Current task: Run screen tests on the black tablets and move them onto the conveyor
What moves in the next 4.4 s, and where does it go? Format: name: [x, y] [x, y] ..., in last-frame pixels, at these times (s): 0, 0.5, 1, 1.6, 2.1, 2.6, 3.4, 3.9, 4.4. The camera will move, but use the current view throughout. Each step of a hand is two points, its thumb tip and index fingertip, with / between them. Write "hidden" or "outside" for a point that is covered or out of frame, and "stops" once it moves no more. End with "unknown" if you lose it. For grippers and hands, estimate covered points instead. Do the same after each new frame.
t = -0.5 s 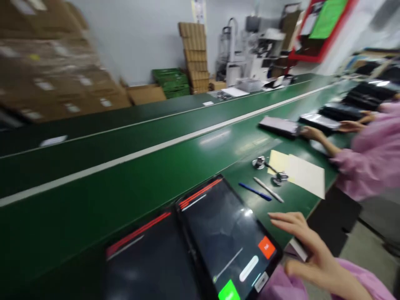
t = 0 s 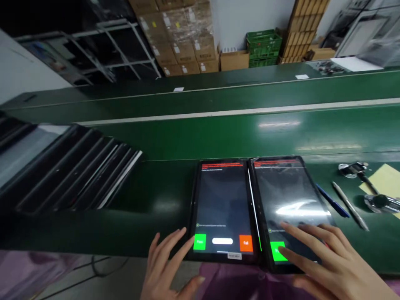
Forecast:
black tablet: [223, 209] [223, 209] [223, 209] [223, 209] [223, 209] [223, 209] [223, 209] [214, 214] [202, 192]
black tablet: [292, 210] [292, 210] [292, 210] [292, 210] [292, 210] [292, 210] [292, 210] [294, 217] [285, 197]
left hand: [193, 266]/[192, 238] [194, 268]/[196, 237] [207, 192]/[207, 179] [210, 183]/[210, 174] [209, 186]/[211, 175] [228, 191]/[226, 172] [229, 198]/[227, 182] [182, 202]/[189, 201] [173, 173]/[178, 181]
right hand: [301, 269]/[287, 254] [302, 211]/[286, 204] [273, 181]/[265, 180] [266, 170]/[258, 174] [313, 152]/[305, 146] [299, 165]/[292, 153] [309, 166]/[300, 155] [325, 209]/[305, 199] [317, 186]/[302, 177]

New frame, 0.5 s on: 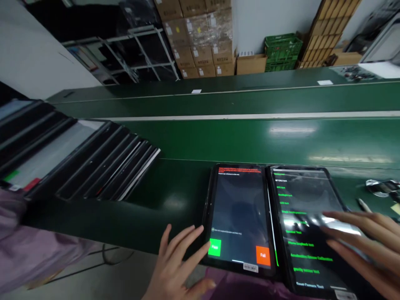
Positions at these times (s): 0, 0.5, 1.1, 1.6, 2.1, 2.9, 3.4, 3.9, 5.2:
black tablet: [240, 217] [240, 217] [240, 217] [240, 217] [240, 217] [240, 217] [226, 218] [216, 194] [256, 139]
black tablet: [312, 227] [312, 227] [312, 227] [312, 227] [312, 227] [312, 227] [316, 234] [306, 210] [314, 142]
left hand: [208, 271]/[210, 240] [223, 195]/[222, 182] [225, 186]/[224, 176] [226, 189]/[227, 178] [242, 196]/[241, 177] [244, 204]/[242, 186] [197, 202]/[201, 202] [190, 173]/[193, 181] unknown
right hand: [329, 228]/[309, 218] [298, 192]/[285, 190] [286, 179]/[276, 182] [342, 165]/[331, 157] [323, 177]/[314, 163] [336, 180]/[323, 166] [355, 229]/[327, 215] [345, 202]/[324, 190] [326, 255]/[319, 269]

